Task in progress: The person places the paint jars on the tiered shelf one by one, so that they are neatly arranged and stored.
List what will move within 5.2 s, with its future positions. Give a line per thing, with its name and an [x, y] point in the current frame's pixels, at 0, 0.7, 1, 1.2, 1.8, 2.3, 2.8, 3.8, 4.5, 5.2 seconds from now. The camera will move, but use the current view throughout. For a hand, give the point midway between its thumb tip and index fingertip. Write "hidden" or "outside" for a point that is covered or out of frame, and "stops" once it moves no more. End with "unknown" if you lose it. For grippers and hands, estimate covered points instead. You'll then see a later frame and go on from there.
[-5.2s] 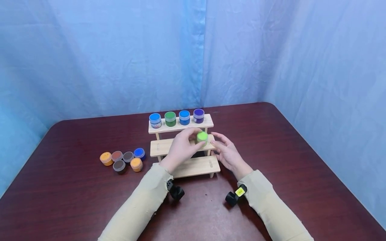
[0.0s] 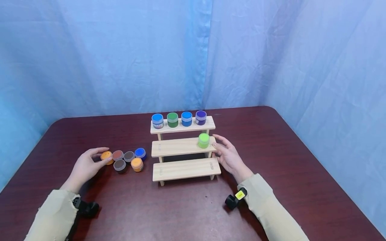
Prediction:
orange paint jar: [107, 158] [107, 157] [107, 157] [107, 157] [104, 155] [101, 153] [99, 151] [111, 143] [127, 135] [145, 131]
left hand: [115, 154] [115, 155] [114, 155] [114, 155] [110, 151] [106, 149] [105, 146] [117, 139] [133, 132] [151, 127]

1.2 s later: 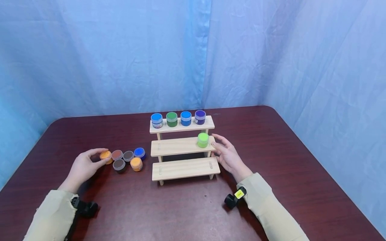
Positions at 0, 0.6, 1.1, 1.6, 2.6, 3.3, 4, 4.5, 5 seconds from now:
orange paint jar: [106, 157] [103, 155] [100, 153] [99, 151] [110, 142] [126, 135] [144, 130] [158, 129] [170, 132]
left hand: [113, 155] [109, 151] [105, 149] [105, 146] [116, 139] [133, 131] [150, 126] [163, 126] [174, 129]

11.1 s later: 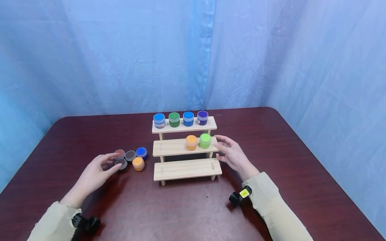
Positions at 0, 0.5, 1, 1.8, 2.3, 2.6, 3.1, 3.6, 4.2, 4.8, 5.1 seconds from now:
dark brown paint jar: [122, 165] [122, 165] [121, 165] [121, 166] [120, 168] [120, 168] [119, 169] [118, 167] [115, 162] [118, 155] [122, 151]
left hand: [126, 159] [126, 162] [127, 162] [127, 165] [126, 166] [126, 167] [126, 167] [124, 164] [122, 158] [124, 152] [128, 148]

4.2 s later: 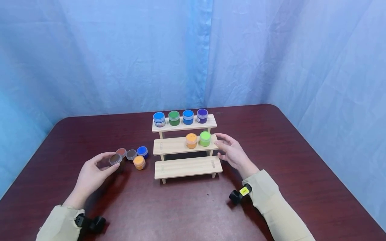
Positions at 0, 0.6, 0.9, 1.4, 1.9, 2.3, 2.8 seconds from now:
dark brown paint jar: [116, 161] [119, 155] [123, 150] [134, 142] [149, 133] [159, 131] hidden
left hand: [123, 158] [125, 151] [128, 147] [140, 139] [154, 131] [164, 130] unknown

